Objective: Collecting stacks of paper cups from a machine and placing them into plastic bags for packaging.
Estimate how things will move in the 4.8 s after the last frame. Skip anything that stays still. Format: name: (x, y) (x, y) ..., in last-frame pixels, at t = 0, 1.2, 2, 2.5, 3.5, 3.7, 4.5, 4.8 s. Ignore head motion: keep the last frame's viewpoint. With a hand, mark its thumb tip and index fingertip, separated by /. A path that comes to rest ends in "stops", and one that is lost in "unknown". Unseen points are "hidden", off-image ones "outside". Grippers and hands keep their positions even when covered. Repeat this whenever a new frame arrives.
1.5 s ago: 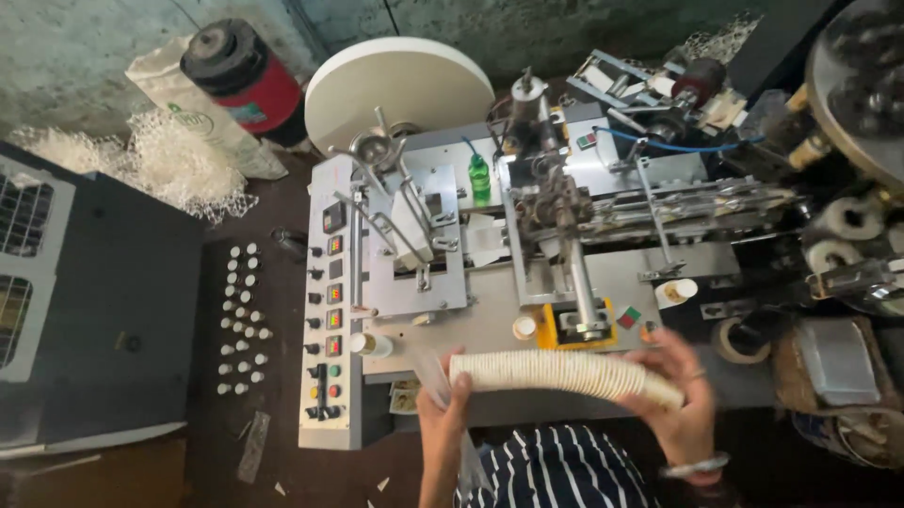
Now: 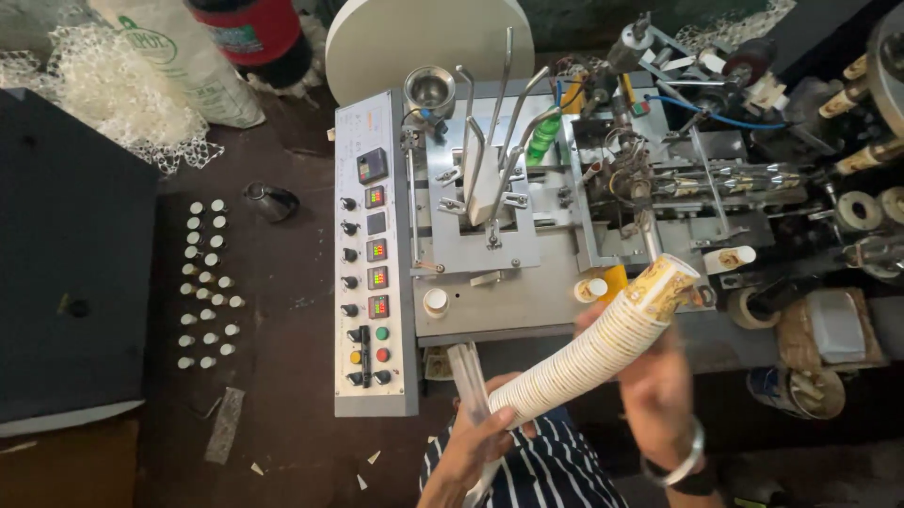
long stack of paper cups: (593, 353) (435, 422) (480, 391) (495, 356) (476, 385) (520, 352) (647, 366) (792, 304)
short stack of paper cups: hidden (485, 312) (471, 299) stops
short stack of paper cups: (590, 289) (590, 289) (590, 289) (590, 289) (590, 289) (590, 289) (629, 364) (770, 299)
bundle of clear plastic bags: (470, 384) (413, 428) (439, 388) (438, 379) (439, 377) (459, 372) (449, 363) (471, 386)
left hand: (506, 405)/(527, 382) (440, 432)/(427, 398) (464, 397)/(470, 384) (454, 379)/(480, 384) (452, 384)/(471, 371) (471, 380)/(485, 370) (469, 377)/(476, 369) (493, 397)/(495, 392)
right hand: (616, 395)/(609, 304) (481, 327)/(496, 298) (494, 364)/(489, 342) (482, 380)/(490, 353) (490, 380)/(490, 345) (514, 363)/(520, 340) (628, 366)/(646, 352) (764, 302)/(792, 295)

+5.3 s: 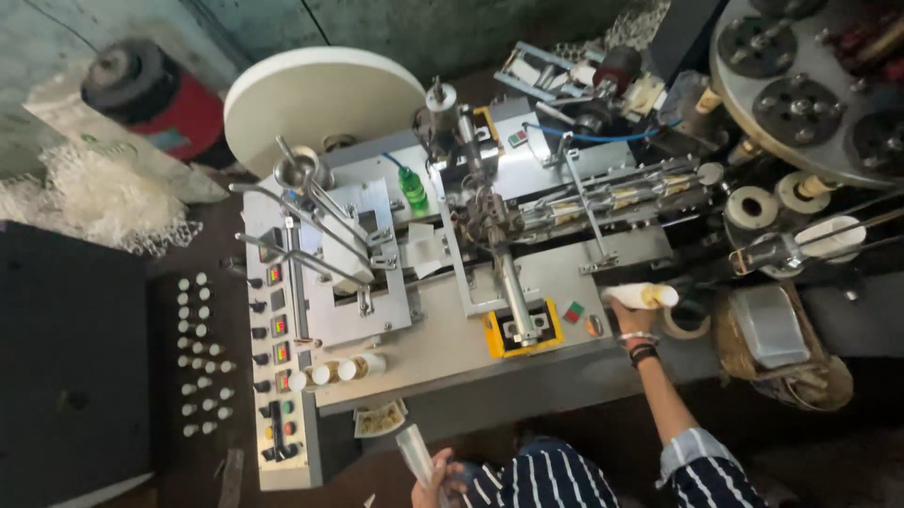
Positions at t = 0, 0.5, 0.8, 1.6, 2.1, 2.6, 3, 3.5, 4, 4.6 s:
long stack of paper cups: (643, 296) (658, 342) (634, 367) (541, 411) (357, 493) (370, 490) (355, 494) (376, 467) outside outside
short stack of paper cups: (616, 296) (630, 339) (605, 366) hidden hidden hidden hidden hidden hidden hidden
short stack of paper cups: hidden hidden hidden hidden hidden hidden hidden hidden (405, 369) (383, 369)
bundle of clear plastic bags: (417, 454) (427, 444) (438, 441) (376, 446) (337, 398) (363, 507) outside (365, 498) (350, 507) outside
left hand: (442, 457)/(448, 448) (450, 449)/(454, 439) (460, 451)/(466, 442) (393, 459)/(403, 447) (348, 449)/(371, 357) outside/(350, 459) outside/(343, 488) outside/(367, 469) outside/(358, 482) outside/(355, 495)
right hand: (612, 294)/(622, 289) (633, 349)/(649, 340) (610, 373)/(626, 361) (504, 425)/(505, 409) outside (371, 418)/(375, 393) (353, 448)/(361, 432) (365, 446)/(372, 415) (398, 393)/(414, 361) (391, 382)/(403, 353)

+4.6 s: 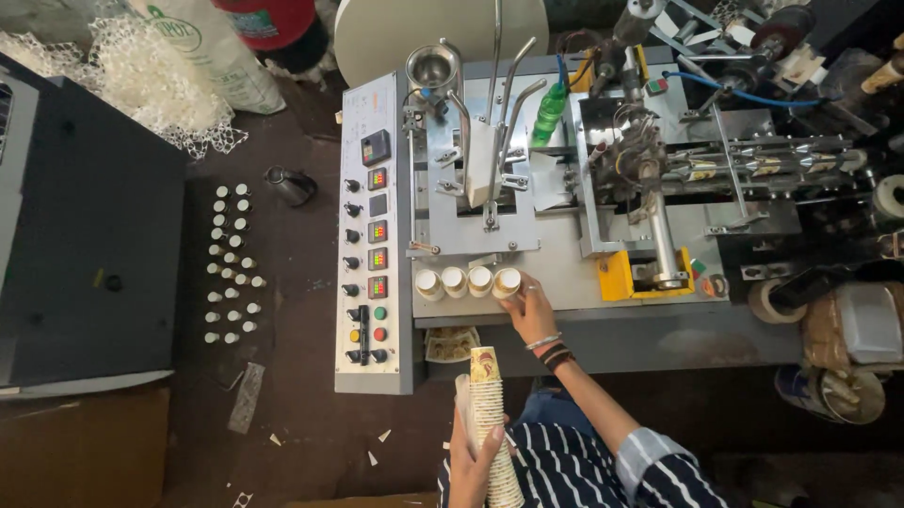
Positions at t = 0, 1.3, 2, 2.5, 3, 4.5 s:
long stack of paper cups: (490, 423) (482, 397) (495, 394) (535, 372) (594, 270) (600, 262)
short stack of paper cups: hidden (559, 299) (532, 281) stops
bundle of clear plastic bags: (465, 409) (450, 387) (462, 379) (501, 369) (505, 369) (586, 313)
left hand: (497, 426)/(476, 392) (474, 395)/(483, 390) (477, 388)/(492, 383) (499, 369)/(528, 381) (490, 380)/(505, 374) (605, 324)/(615, 326)
right hand: (503, 299)/(519, 274) (534, 319)/(551, 302) (525, 361)/(521, 331) (524, 381)/(529, 350) (574, 293)/(610, 268) (637, 305)/(622, 308)

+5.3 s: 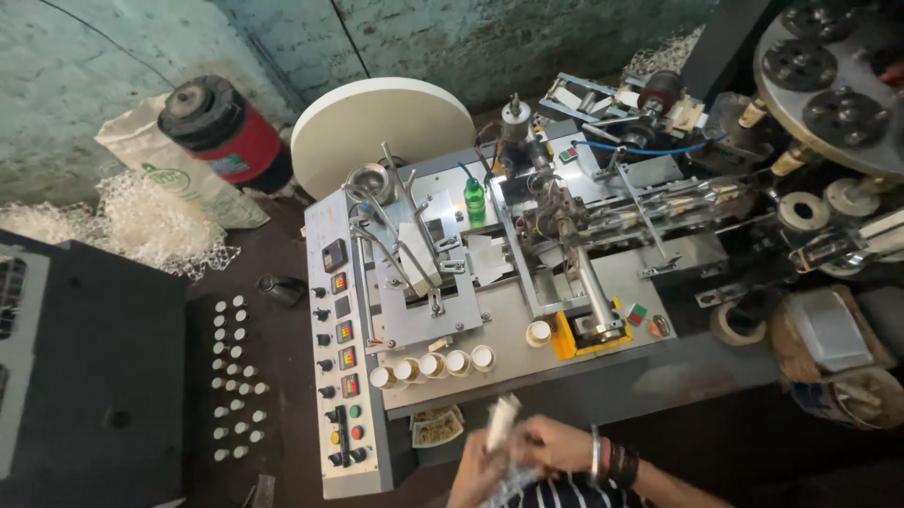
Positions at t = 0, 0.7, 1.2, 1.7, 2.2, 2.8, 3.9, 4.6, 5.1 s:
short stack of paper cups: (483, 358) (483, 365) (478, 448) (462, 455) hidden hidden hidden hidden hidden
bundle of clear plastic bags: (501, 423) (456, 401) (466, 412) (432, 414) (439, 414) (450, 412) (462, 399) (463, 393) (446, 400)
clear plastic bag: (511, 483) (501, 432) (477, 448) (462, 455) hidden hidden hidden hidden hidden
clear plastic bag: hidden hidden hidden hidden hidden (478, 425) (483, 406) (493, 444) (490, 445)
left hand: (509, 450)/(513, 447) (471, 380)/(473, 379) (490, 409)/(493, 401) (455, 426)/(464, 418) unknown
right hand: (512, 448)/(517, 452) (485, 353)/(480, 348) (486, 427)/(481, 438) (464, 416)/(464, 404) (462, 449)/(464, 437) (478, 411)/(475, 408) (491, 390)/(486, 377) (501, 390)/(497, 398) (501, 385)/(501, 392)

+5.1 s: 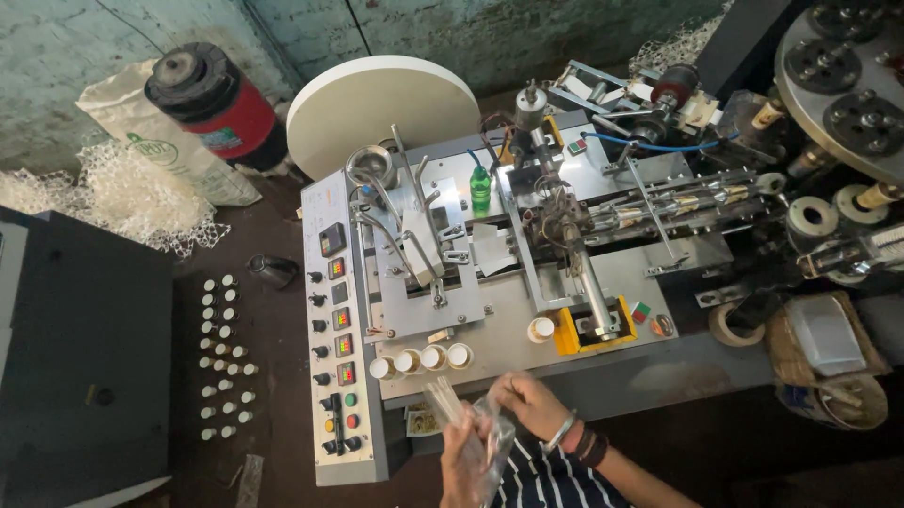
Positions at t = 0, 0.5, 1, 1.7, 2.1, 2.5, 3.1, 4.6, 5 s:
short stack of paper cups: (459, 356) (459, 356) (458, 361) (465, 482) (464, 492) hidden hidden hidden hidden
bundle of clear plastic bags: (445, 402) (498, 435) (424, 387) (447, 409) (428, 438) (437, 430) (450, 417) (443, 424) (498, 462)
clear plastic bag: (490, 449) (488, 498) (475, 427) (467, 482) (468, 492) hidden hidden hidden hidden
clear plastic bag: hidden hidden hidden hidden hidden hidden hidden (492, 472) outside
left hand: (468, 419)/(471, 415) (494, 455)/(502, 447) (455, 373)/(459, 368) (471, 419)/(480, 425) (449, 452)/(459, 448) (444, 478)/(423, 447) (465, 431)/(420, 398) (459, 441)/(469, 443) (489, 471)/(492, 466)
right hand: (502, 388)/(502, 394) (498, 465)/(493, 460) (462, 348)/(463, 341) (463, 443)/(464, 446) (452, 433)/(449, 419) (444, 473)/(441, 452) (465, 420)/(461, 383) (492, 404)/(494, 424) (486, 481)/(474, 469)

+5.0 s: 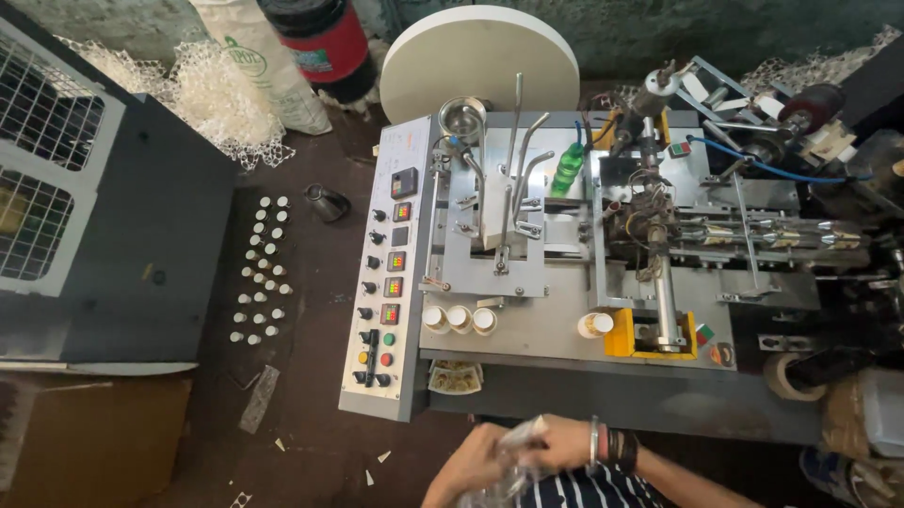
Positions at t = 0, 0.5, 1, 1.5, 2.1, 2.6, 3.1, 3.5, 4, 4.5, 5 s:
short stack of paper cups: (484, 320) (481, 323) (480, 471) (471, 496) hidden hidden hidden hidden hidden hidden hidden
bundle of clear plastic bags: (521, 435) (444, 346) (470, 385) (440, 435) (453, 427) (451, 394) (460, 379) (439, 374) (442, 371) (439, 379) (421, 369)
clear plastic bag: (501, 487) (503, 398) (482, 470) (472, 495) hidden hidden hidden hidden hidden hidden hidden
clear plastic bag: hidden hidden hidden hidden hidden (486, 431) (487, 402) (484, 400) (480, 403) (446, 436) (429, 425)
left hand: (511, 440)/(514, 437) (467, 339)/(471, 342) (497, 404)/(508, 407) (460, 452)/(468, 434) (445, 463)/(413, 429) (460, 403)/(478, 421) (489, 400)/(495, 395) (476, 387)/(481, 382) (473, 389)/(483, 381) (459, 392)/(464, 402) (449, 378)/(459, 386)
right hand: (513, 448)/(502, 433) (489, 310)/(489, 307) (501, 405)/(492, 418) (469, 426)/(466, 428) (466, 437)/(460, 432) (493, 389)/(497, 395) (503, 382)/(487, 382) (514, 371)/(515, 367) (488, 387)/(476, 375) (477, 396)/(479, 405) (471, 377)/(468, 385)

